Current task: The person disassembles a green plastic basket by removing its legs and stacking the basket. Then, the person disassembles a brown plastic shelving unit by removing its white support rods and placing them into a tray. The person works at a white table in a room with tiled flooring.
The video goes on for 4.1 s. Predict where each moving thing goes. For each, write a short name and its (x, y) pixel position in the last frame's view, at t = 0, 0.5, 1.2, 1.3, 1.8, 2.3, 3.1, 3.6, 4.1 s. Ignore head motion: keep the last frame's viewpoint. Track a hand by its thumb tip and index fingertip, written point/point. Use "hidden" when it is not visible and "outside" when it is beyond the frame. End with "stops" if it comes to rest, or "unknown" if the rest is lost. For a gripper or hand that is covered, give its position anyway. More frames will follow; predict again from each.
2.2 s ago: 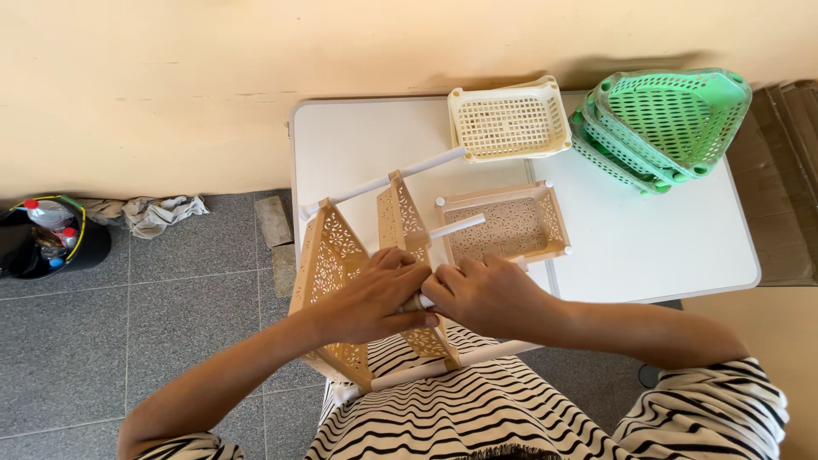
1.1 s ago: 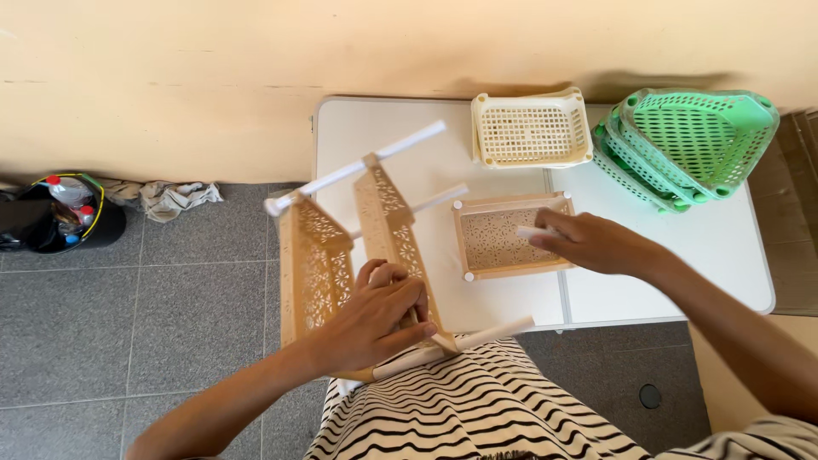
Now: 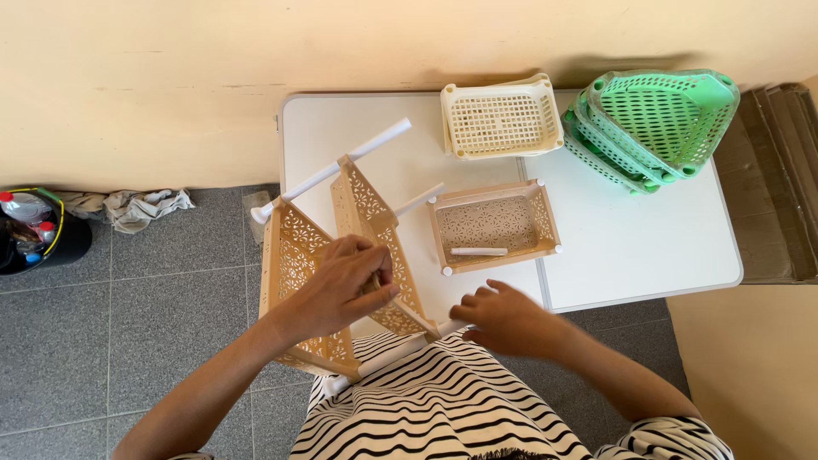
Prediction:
brown shelving unit base with white feet: (304, 287) (307, 330) (287, 332) (288, 323) (262, 319) (258, 309) (293, 304) (249, 305) (262, 310)
brown perforated shelf tray: (377, 249) (388, 291) (381, 280) (381, 286) (368, 272) (369, 262) (354, 245) (337, 247) (346, 250)
white support rod: (458, 325) hidden (522, 365) (524, 318) (480, 244) (499, 213) stops
white support rod: (419, 199) (434, 243) (459, 314) (451, 321) (453, 308) (465, 301) (463, 308) (449, 332) (457, 324)
white support rod: (380, 139) (394, 178) (414, 233) (425, 236) (416, 225) (423, 216) (441, 229) (429, 297) hidden
white support rod: (391, 355) (365, 365) (350, 386) (331, 387) (307, 375) (295, 369) (275, 164) (249, 180) (260, 185)
left hand: (397, 291)/(380, 287) (396, 255)/(380, 246) (429, 371)/(409, 332) (417, 373)/(409, 335) (392, 352)/(373, 315) (380, 341)/(357, 305) (328, 239)/(301, 220) (395, 389)/(391, 322) (415, 355)/(391, 327)
right hand: (471, 338)/(462, 319) (441, 336)/(437, 324) (443, 352)/(455, 335) (466, 312)/(480, 304) (471, 245)/(473, 236) (460, 280)/(450, 260) (429, 324)/(438, 313) (415, 356)/(425, 334) (430, 350)/(443, 323)

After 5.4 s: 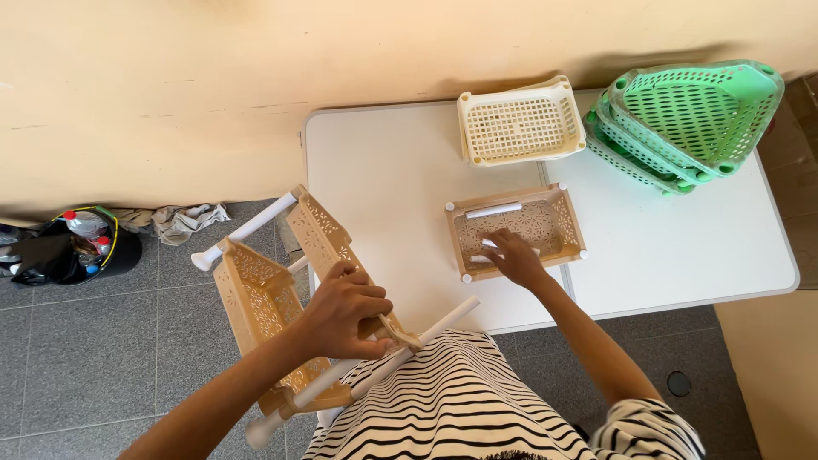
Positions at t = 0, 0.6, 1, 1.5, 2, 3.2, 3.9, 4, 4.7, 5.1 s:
brown shelving unit base with white feet: (271, 326) (288, 326) (297, 341) (295, 328) (296, 330) (305, 305) (312, 285) (316, 277) (323, 253) (334, 258)
brown perforated shelf tray: (343, 266) (356, 272) (384, 288) (383, 279) (391, 287) (392, 273) (399, 247) (402, 242) (420, 238) (435, 256)
white support rod: (493, 244) (508, 229) stops
white support rod: (450, 318) (467, 313) (483, 329) (472, 336) (487, 341) (494, 237) stops
white support rod: (262, 218) (280, 212) (307, 238) (341, 272) (346, 277) (354, 270) hidden hidden hidden (396, 249)
left hand: (385, 348)/(371, 321) (362, 290)/(356, 272) (372, 260)/(365, 220) (411, 361)/(418, 317) (416, 366)/(421, 325) (412, 355)/(414, 320) (422, 314)/(424, 276) (422, 304)/(422, 263) (421, 320)/(406, 287) (425, 355)/(412, 308)
right hand: (482, 255)/(479, 236) (431, 342)/(432, 329) (437, 357)/(441, 333) (433, 353)/(444, 331) (435, 361)/(451, 337) (489, 250)/(482, 240) (422, 322)/(418, 303) (420, 317)/(422, 303) (419, 327)/(421, 293) (430, 353)/(444, 334)

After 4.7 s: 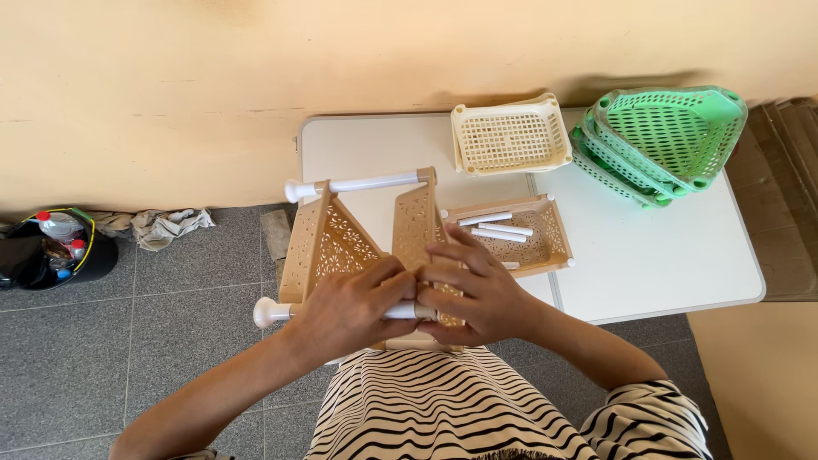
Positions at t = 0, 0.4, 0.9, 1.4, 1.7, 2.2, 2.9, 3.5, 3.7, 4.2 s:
brown shelving unit base with white feet: (326, 256) (336, 261) (337, 269) (337, 274) (342, 276) (351, 309) (333, 303) (338, 298) (333, 297) (333, 217)
brown perforated shelf tray: (422, 243) (434, 261) (441, 275) (440, 285) (446, 292) (448, 301) (458, 304) (445, 307) (442, 305) (442, 225)
white support rod: hidden (397, 253) (403, 251) (401, 255) (406, 256) (410, 195) (392, 208) (395, 206) (391, 209) (405, 108)
left hand: (420, 323)/(407, 291) (424, 359)/(411, 312) (415, 387)/(410, 349) (421, 390)/(413, 354) (429, 397)/(413, 361) (429, 293)/(413, 256) (411, 359)/(409, 344) (422, 359)/(417, 335) (422, 366)/(419, 339) (412, 324)/(415, 309)
right hand: (419, 330)/(422, 296) (428, 357)/(443, 338) (453, 363)/(460, 350) (456, 226)/(457, 200) (456, 218)/(457, 212) (432, 271)/(440, 258) (482, 346)/(489, 326) (438, 210)/(445, 195) (431, 208)/(433, 214) (452, 101)/(457, 110)

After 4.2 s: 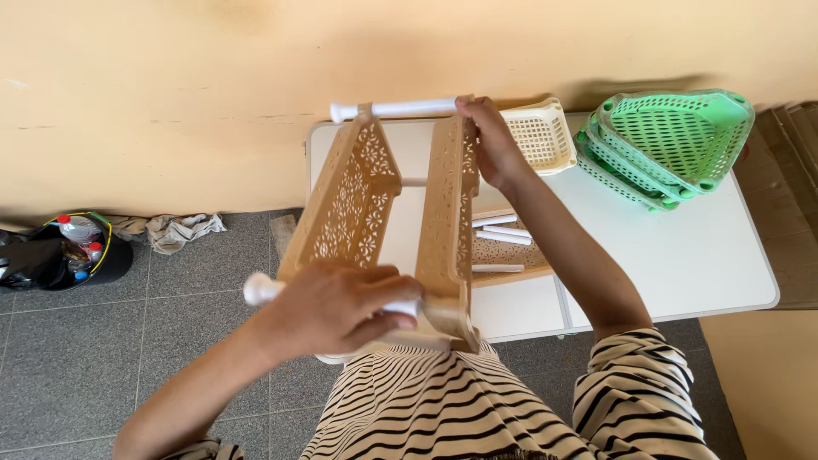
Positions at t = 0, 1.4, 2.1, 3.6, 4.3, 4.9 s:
brown shelving unit base with white feet: (343, 215) (351, 242) (350, 255) (353, 256) (373, 259) (389, 265)
brown perforated shelf tray: (450, 224) (451, 243) (449, 250) (461, 270) (469, 284) (492, 273)
white support rod: (414, 107) (416, 312) (414, 327) (394, 330) (418, 360) (433, 378)
left hand: (420, 320)/(422, 306) (430, 323)/(419, 293) (430, 344)/(414, 318) (418, 349)/(413, 324) (447, 375)/(460, 340) (440, 302)/(428, 278)
right hand: (461, 101)/(466, 110) (443, 327)/(454, 305) (448, 341)/(452, 323) (474, 213)/(470, 180) (475, 215)/(475, 215) (455, 296)/(470, 277)

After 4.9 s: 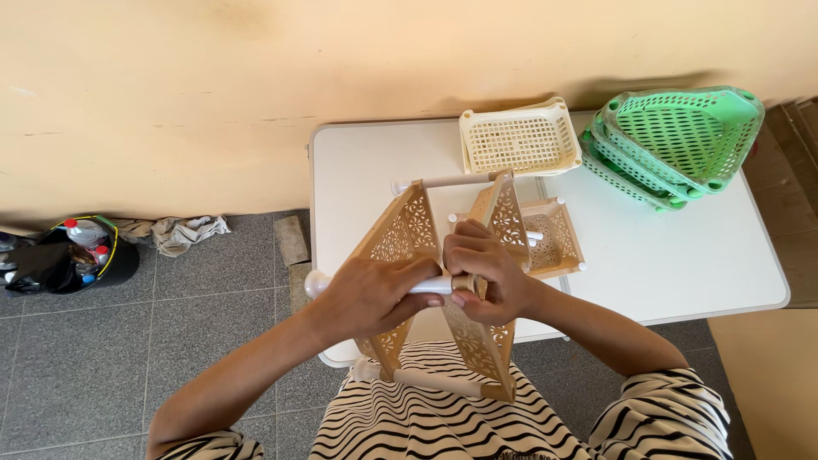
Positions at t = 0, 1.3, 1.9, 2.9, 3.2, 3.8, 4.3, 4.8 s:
brown shelving unit base with white feet: (390, 268) (389, 287) (388, 289) (390, 292) (393, 293) (394, 304) (375, 310) (375, 306)
brown perforated shelf tray: (492, 275) (489, 284) (486, 289) (488, 292) (490, 293) (495, 304) (571, 232) (537, 226)
white support rod: (435, 381) (438, 413) (437, 414) (436, 415) (436, 414) (436, 411) (431, 413) (432, 406)
left hand: (440, 305)/(428, 281) (429, 367)/(425, 349) (434, 368)/(428, 359) (437, 366)/(431, 360) (438, 361)/(428, 360) (415, 345)/(435, 334) (378, 347)/(390, 337) (379, 346)/(385, 349)
right hand: (456, 298)/(471, 279) (448, 363)/(467, 345) (456, 367)/(474, 348) (454, 372)/(479, 351) (453, 376)/(478, 344) (487, 360)/(498, 341) (651, 178)/(649, 170) (634, 244)/(606, 239)

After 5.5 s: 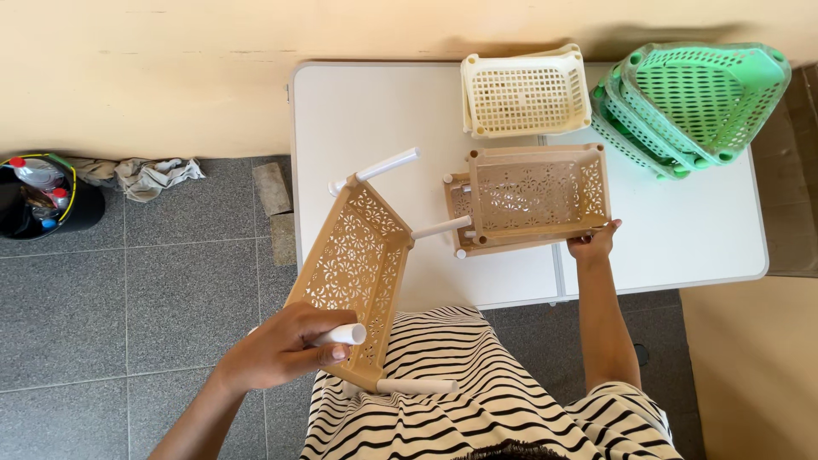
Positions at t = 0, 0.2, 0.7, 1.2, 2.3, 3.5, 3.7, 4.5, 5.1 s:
brown shelving unit base with white feet: (353, 279) (356, 277) (362, 275) (351, 268) (296, 219) (314, 243) (310, 227) (290, 215) (324, 226)
brown perforated shelf tray: (538, 193) (525, 203) (518, 204) stops
white support rod: (418, 386) (419, 387) (422, 386) (426, 382) (431, 259) (444, 312) (446, 319) (511, 216) (518, 221)
left hand: (349, 350)/(347, 353) (354, 348)/(353, 350) (362, 342)/(363, 341) (401, 328)/(384, 288) (366, 350)/(366, 255) (372, 389)/(377, 289) (383, 393)/(379, 296) (360, 398)/(360, 290) (322, 306)/(317, 205)
right hand: (626, 216)/(595, 211) (618, 214)/(591, 213) (575, 216)/(578, 222) (488, 277)/(475, 251) (443, 253)/(433, 237) (425, 325)/(429, 302) (429, 338)/(429, 321) (492, 223)/(492, 207) (421, 310)/(416, 277)

